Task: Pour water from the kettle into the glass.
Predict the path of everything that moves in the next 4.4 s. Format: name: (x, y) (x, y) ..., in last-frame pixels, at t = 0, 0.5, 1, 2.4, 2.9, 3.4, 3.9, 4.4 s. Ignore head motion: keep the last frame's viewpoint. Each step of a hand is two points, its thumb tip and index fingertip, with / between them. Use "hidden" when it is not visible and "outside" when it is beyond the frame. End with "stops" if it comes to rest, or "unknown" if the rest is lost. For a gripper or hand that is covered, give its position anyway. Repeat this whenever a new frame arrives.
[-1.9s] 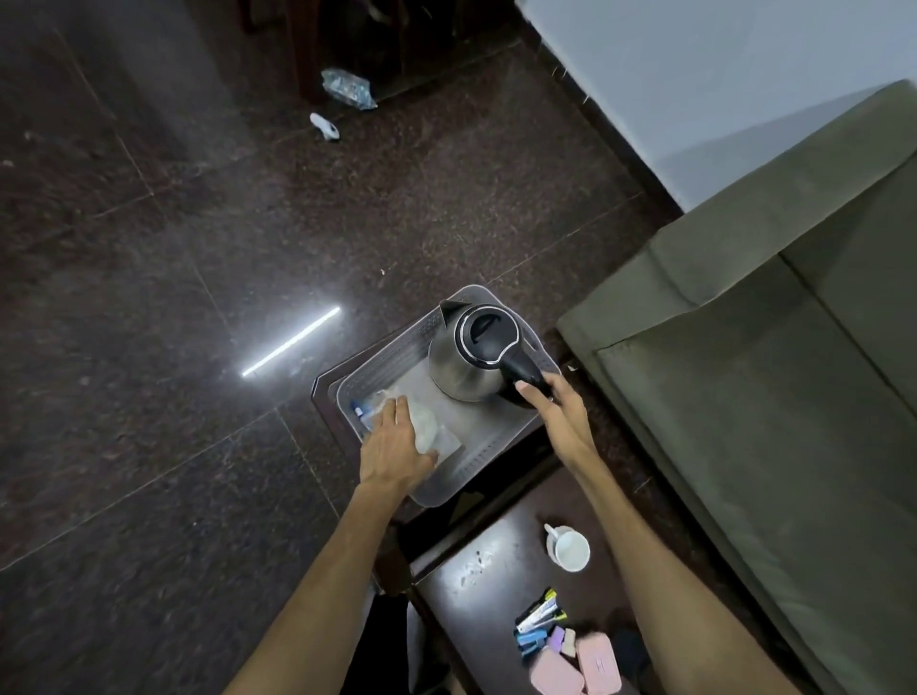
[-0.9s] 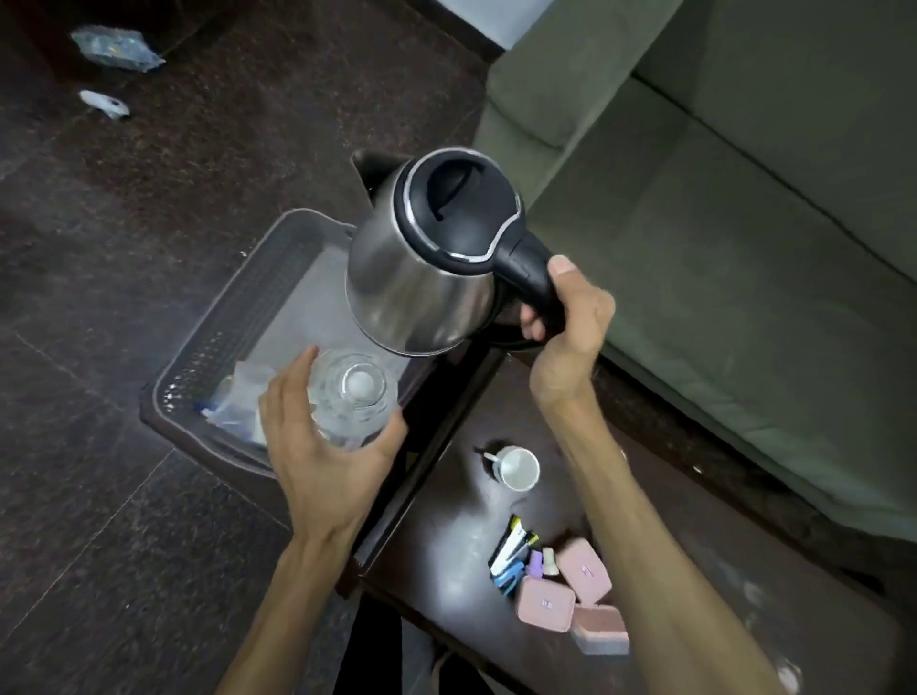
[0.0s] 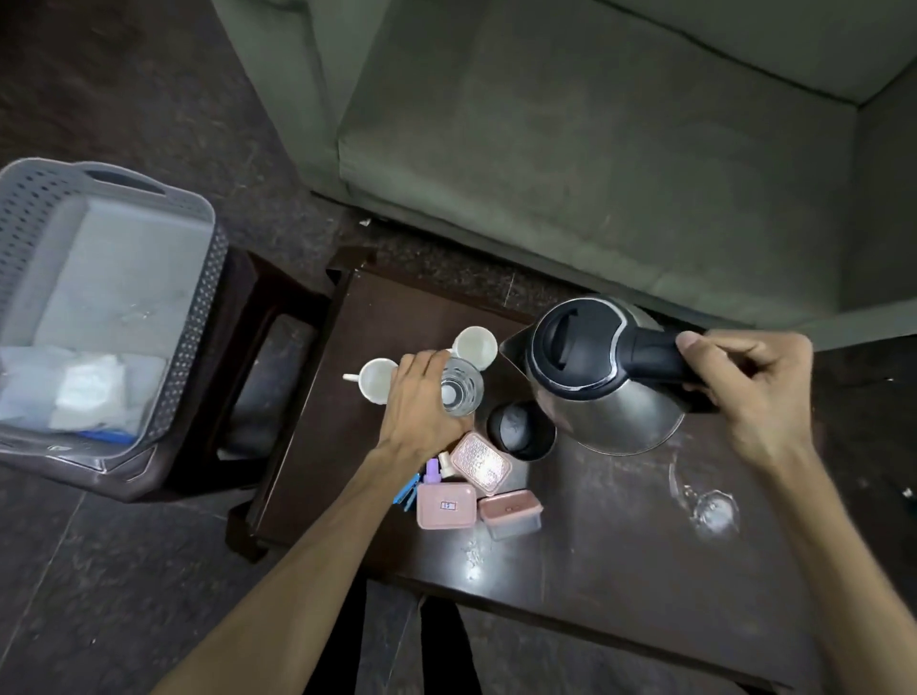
steel kettle with black handle: (602, 373) (573, 370) (568, 373) (562, 382) (574, 380) (576, 384) (586, 384) (449, 309)
left hand: (472, 410)/(452, 363) (473, 411)/(457, 368) (476, 422)/(447, 364) (470, 420)/(440, 375) (470, 421)/(441, 376) (469, 420)/(440, 375) (471, 409)/(439, 369) (350, 343)/(370, 337)
right hand: (680, 333)/(715, 393) (581, 339)/(652, 358) (543, 348)/(622, 347) (533, 355)/(615, 355) (548, 352)/(633, 354) (551, 355)/(637, 359) (607, 339)/(672, 376) (527, 241)/(573, 327)

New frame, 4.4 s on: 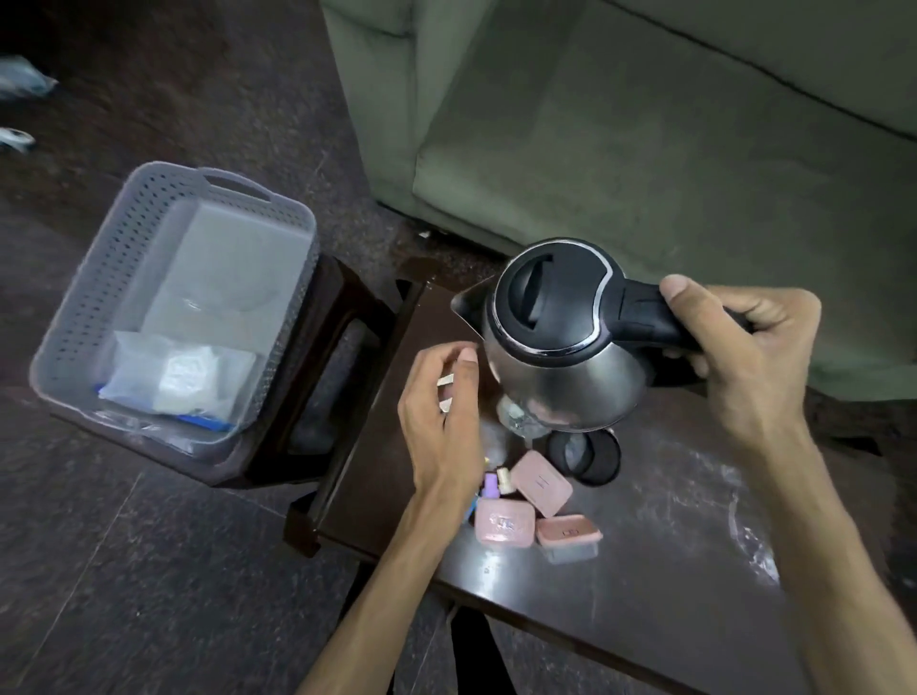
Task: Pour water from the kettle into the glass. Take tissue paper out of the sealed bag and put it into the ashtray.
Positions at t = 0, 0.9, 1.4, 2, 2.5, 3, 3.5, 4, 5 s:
steel kettle with black handle: (565, 334) (180, 218) (180, 228) (196, 232) stops
clear zip bag with blue seal: (179, 383) (179, 383) (179, 383) (155, 368) (205, 335) (395, 372) (453, 440) (509, 435) (583, 521)
white tissue paper: (188, 378) (188, 378) (188, 378) (188, 378) (212, 336) (405, 380) (469, 454) hidden hidden
left hand: (461, 357)/(475, 352) (54, 219)/(84, 207) (88, 253)/(103, 240) (136, 377)/(150, 389) (150, 376)/(145, 366) (347, 361)/(364, 363) (423, 442)/(437, 438) (484, 439)/(489, 439) (547, 531)/(551, 530)
right hand: (666, 278)/(696, 363) (175, 156)/(202, 215) (233, 182)/(241, 230) (188, 357)/(207, 330) (244, 334)/(245, 330) (412, 412)/(406, 405) (476, 465)/(469, 463) (550, 442)/(514, 434) (542, 505)/(538, 519)

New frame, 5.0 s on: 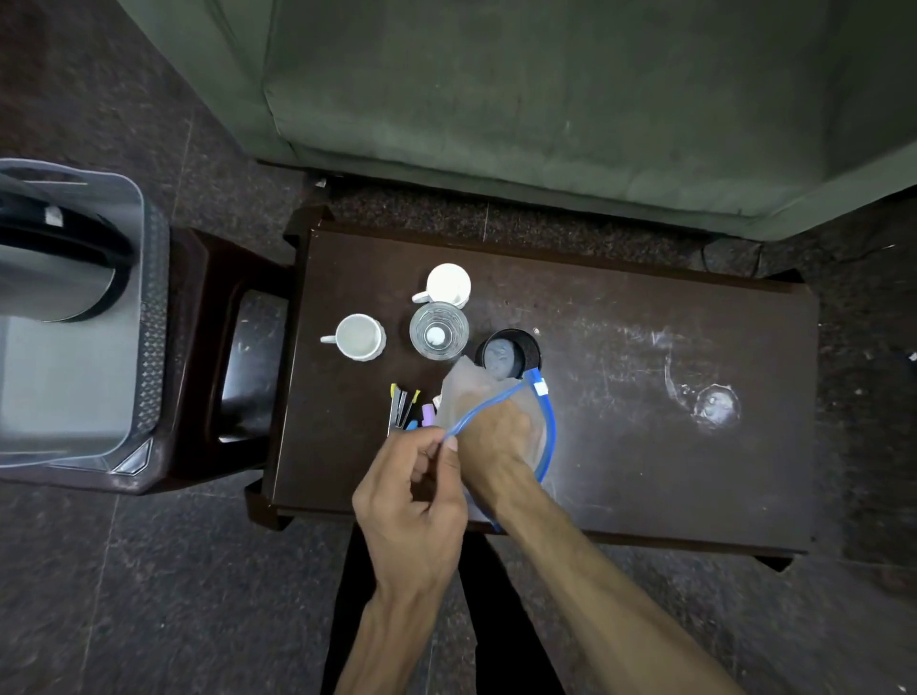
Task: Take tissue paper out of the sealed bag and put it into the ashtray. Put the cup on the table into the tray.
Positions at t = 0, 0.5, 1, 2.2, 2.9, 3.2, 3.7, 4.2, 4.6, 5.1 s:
clear zip bag with blue seal: (497, 423) (437, 417) (421, 388) (299, 446) (195, 414) (70, 402) (21, 378) (63, 388) stops
white tissue paper: hidden (454, 394) (528, 354) (522, 358) stops
left hand: (442, 441)/(444, 440) (401, 426)/(407, 418) (380, 397)/(386, 392) (164, 424)/(250, 423) (147, 446)/(112, 396) (7, 405)/outside (1, 394)/outside (53, 427)/(41, 401) (99, 394)/(112, 382) (355, 397)/(358, 394)
right hand: (460, 419)/(462, 434) (467, 411)/(455, 374) (536, 365)/(530, 353) (368, 385)/(357, 397) (288, 405)/(262, 356) (164, 365)/(152, 366) (60, 385)/(68, 325) (97, 423)/(72, 387) (167, 345)/(153, 343) (449, 336)/(433, 331)

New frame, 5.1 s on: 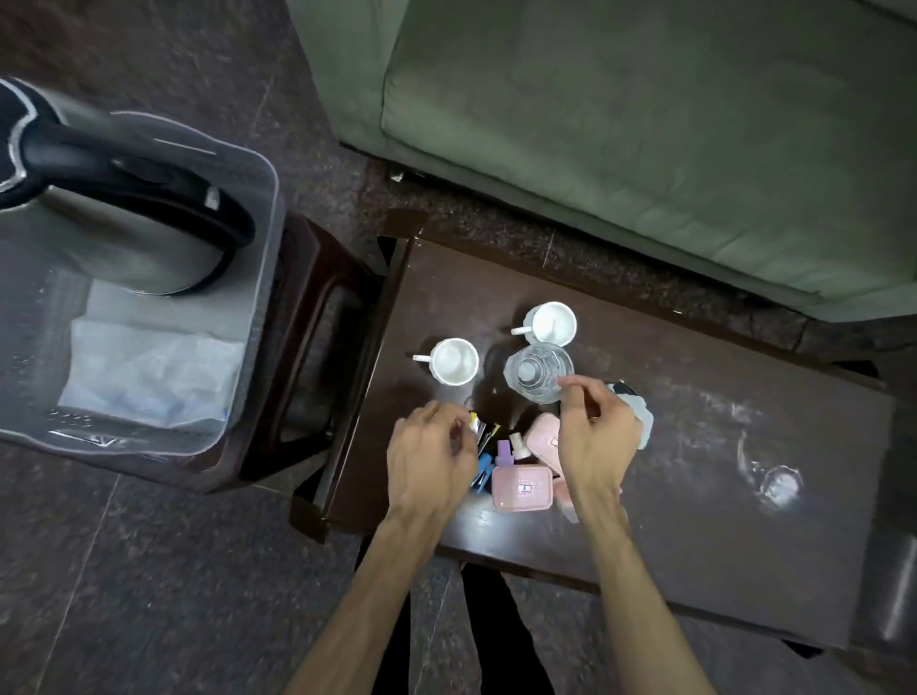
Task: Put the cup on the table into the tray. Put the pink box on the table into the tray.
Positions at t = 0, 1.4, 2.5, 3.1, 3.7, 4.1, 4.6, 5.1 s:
white cup: (453, 361) (426, 342) (32, 365) (53, 368) stops
white cup: (550, 324) (543, 277) (66, 305) stops
pink lidded box: (523, 487) (523, 487) (523, 487) (523, 487) (523, 487) (525, 489) (517, 496) (474, 486)
left hand: (463, 434)/(468, 433) (431, 359)/(430, 361) (37, 366)/(53, 384) (94, 370)/(88, 365) (486, 466)/(485, 460) (503, 491)/(491, 496) (483, 511)/(485, 495) (440, 505)/(445, 489)
right hand: (573, 390)/(557, 381) (551, 306)/(547, 295) (84, 329)/(90, 326) (122, 339)/(117, 331) (512, 439)/(505, 432) (574, 474)/(579, 450) (571, 459)/(588, 436) (571, 443)/(576, 432)

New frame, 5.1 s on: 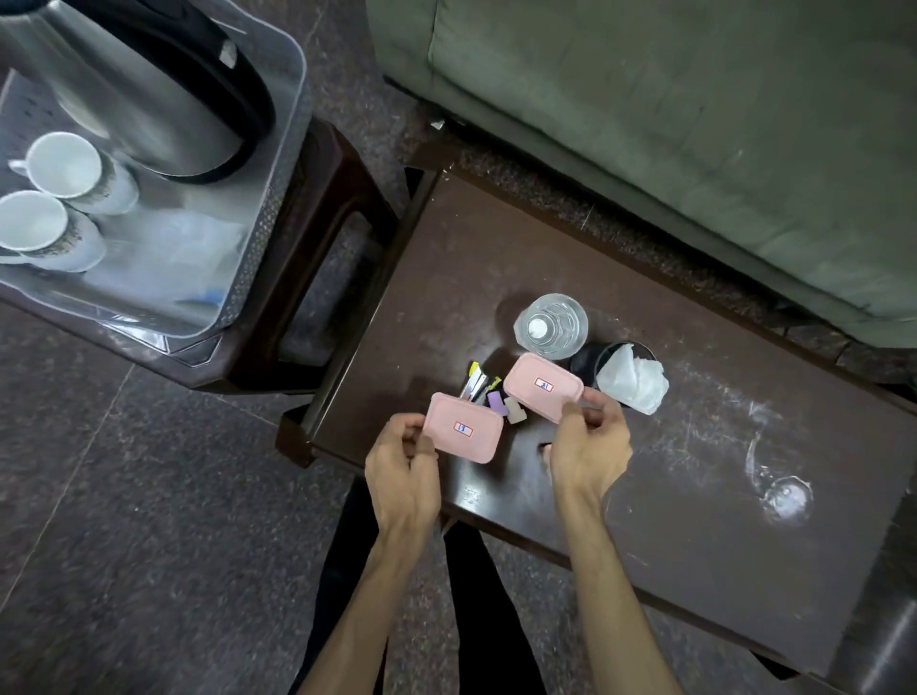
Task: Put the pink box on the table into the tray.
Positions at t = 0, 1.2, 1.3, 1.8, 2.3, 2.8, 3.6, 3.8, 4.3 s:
pink lidded box: (463, 427) (159, 287) (165, 288) stops
pink lidded box: (543, 387) (168, 225) (175, 229) (199, 236) stops
pink lidded box: (547, 454) (547, 454) (547, 454) (547, 454) (547, 454) (569, 462) (131, 198) (95, 204) (123, 223)
left hand: (425, 439)/(433, 425) (109, 287)/(122, 307) (124, 293)/(133, 318) (158, 298)/(131, 278) (438, 386)/(438, 373) (499, 448)/(499, 435) (65, 220)/(50, 204) (54, 230)/(23, 212) (106, 260)/(64, 238)
right hand: (573, 401)/(579, 392) (176, 243)/(181, 203) (186, 246)/(184, 213) (243, 265)/(227, 240) (529, 407)/(530, 394) (570, 459)/(587, 465) (125, 187)/(139, 161) (85, 181)/(112, 170) (113, 202)/(148, 195)

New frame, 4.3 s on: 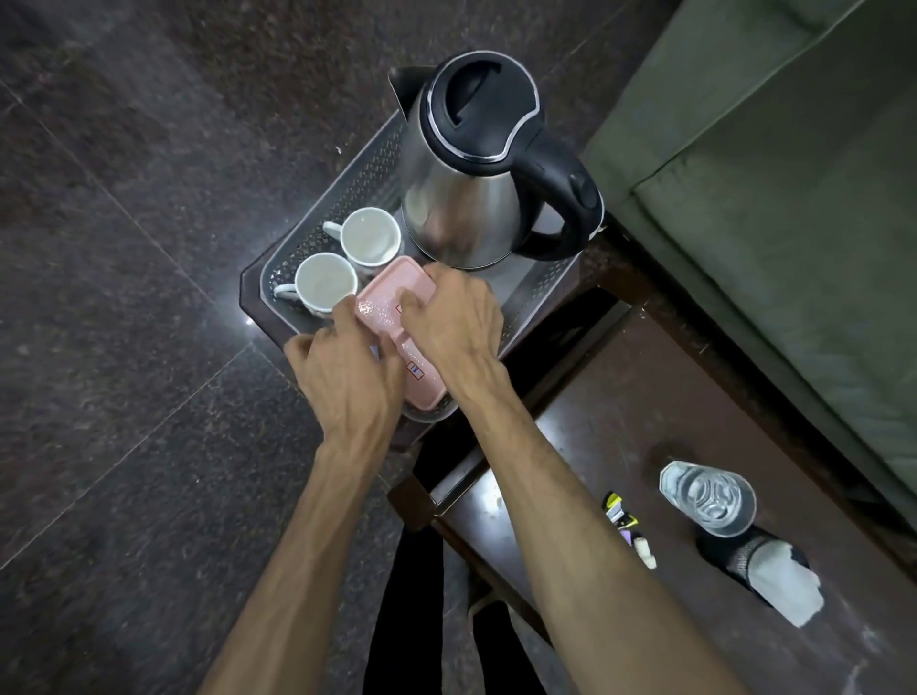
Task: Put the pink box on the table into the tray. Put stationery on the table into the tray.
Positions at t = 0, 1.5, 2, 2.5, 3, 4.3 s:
yellow and silver staplers: (618, 512) (615, 513) (582, 498) (476, 393) (398, 342) (394, 353)
blue staplers: hidden hidden (595, 549) (546, 393) (436, 344) (430, 335)
left hand: (382, 335)/(353, 303) (623, 530)/(607, 497) (593, 511)/(584, 475) (498, 405)/(480, 373) (421, 348)/(394, 337) (615, 539)/(606, 524)
right hand: (407, 288)/(425, 282) (618, 546)/(615, 547) (590, 552)/(607, 547) (546, 411)/(561, 386) (438, 355)/(442, 356) (634, 543)/(640, 524)

